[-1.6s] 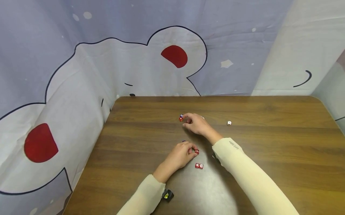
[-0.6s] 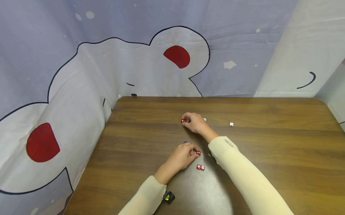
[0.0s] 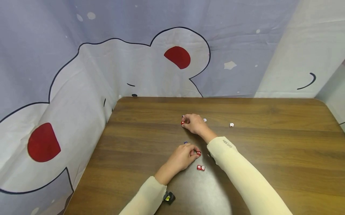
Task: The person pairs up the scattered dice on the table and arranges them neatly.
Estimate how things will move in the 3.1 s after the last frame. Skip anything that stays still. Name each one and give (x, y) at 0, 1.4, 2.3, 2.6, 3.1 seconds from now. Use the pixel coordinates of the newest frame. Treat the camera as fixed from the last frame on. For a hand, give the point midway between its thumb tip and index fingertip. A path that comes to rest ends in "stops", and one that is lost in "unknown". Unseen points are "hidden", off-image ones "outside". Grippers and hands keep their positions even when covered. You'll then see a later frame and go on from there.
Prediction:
red die: (183, 122) (194, 135) (197, 137) (198, 137) (201, 141)
right hand: (181, 124) (193, 136) (196, 137) (197, 138) (200, 142)

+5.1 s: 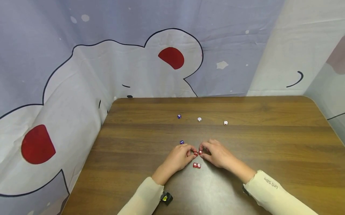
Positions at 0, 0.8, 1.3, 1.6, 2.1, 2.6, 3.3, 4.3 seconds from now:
left hand: (194, 153) (194, 154) (194, 154) (194, 154) (193, 154) (190, 154) (182, 153) (178, 145)

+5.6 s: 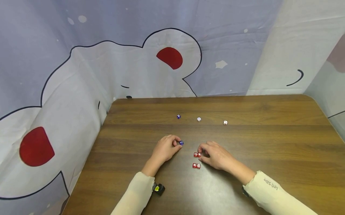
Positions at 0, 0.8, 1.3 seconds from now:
right hand: (198, 155) (197, 155) (196, 149)

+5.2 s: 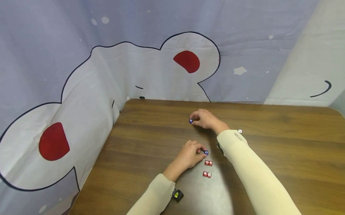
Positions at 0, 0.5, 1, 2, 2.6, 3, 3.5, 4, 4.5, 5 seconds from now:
blue die: (191, 121) (190, 122) (191, 124) (197, 133) (207, 142) (211, 148) (211, 153) stops
left hand: (203, 152) (204, 152) (203, 152) (204, 153) (204, 153) (204, 152) (205, 152) (206, 153) (201, 142) (202, 130)
right hand: (189, 121) (189, 123) (189, 125) (196, 135) (206, 143) (210, 149) (210, 153) stops

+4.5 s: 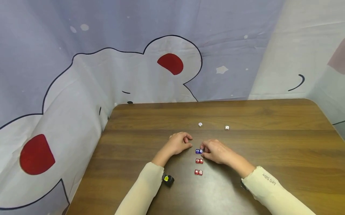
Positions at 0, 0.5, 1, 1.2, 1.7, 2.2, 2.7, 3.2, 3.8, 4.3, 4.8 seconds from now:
white die: (200, 124) (200, 124) (200, 124) (200, 124) (200, 124) (200, 125) (197, 129) (196, 132) (196, 134) (196, 136) (197, 137)
left hand: (190, 141) (191, 129) (195, 124) (197, 123) (199, 124) (198, 126) (196, 129) (194, 132) (194, 135) (194, 136) (194, 138)
right hand: (200, 152) (200, 152) (200, 152) (200, 152) (200, 152) (200, 152) (200, 152) (203, 148) (214, 142) (225, 137) (229, 131)

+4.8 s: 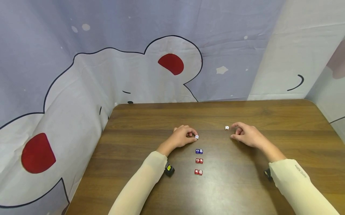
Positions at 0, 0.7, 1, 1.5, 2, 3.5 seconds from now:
white die: (227, 128) (227, 128) (227, 128) (223, 130) (217, 134) (202, 140)
right hand: (229, 131) (226, 128) (225, 129) (221, 131) (214, 135) (201, 141)

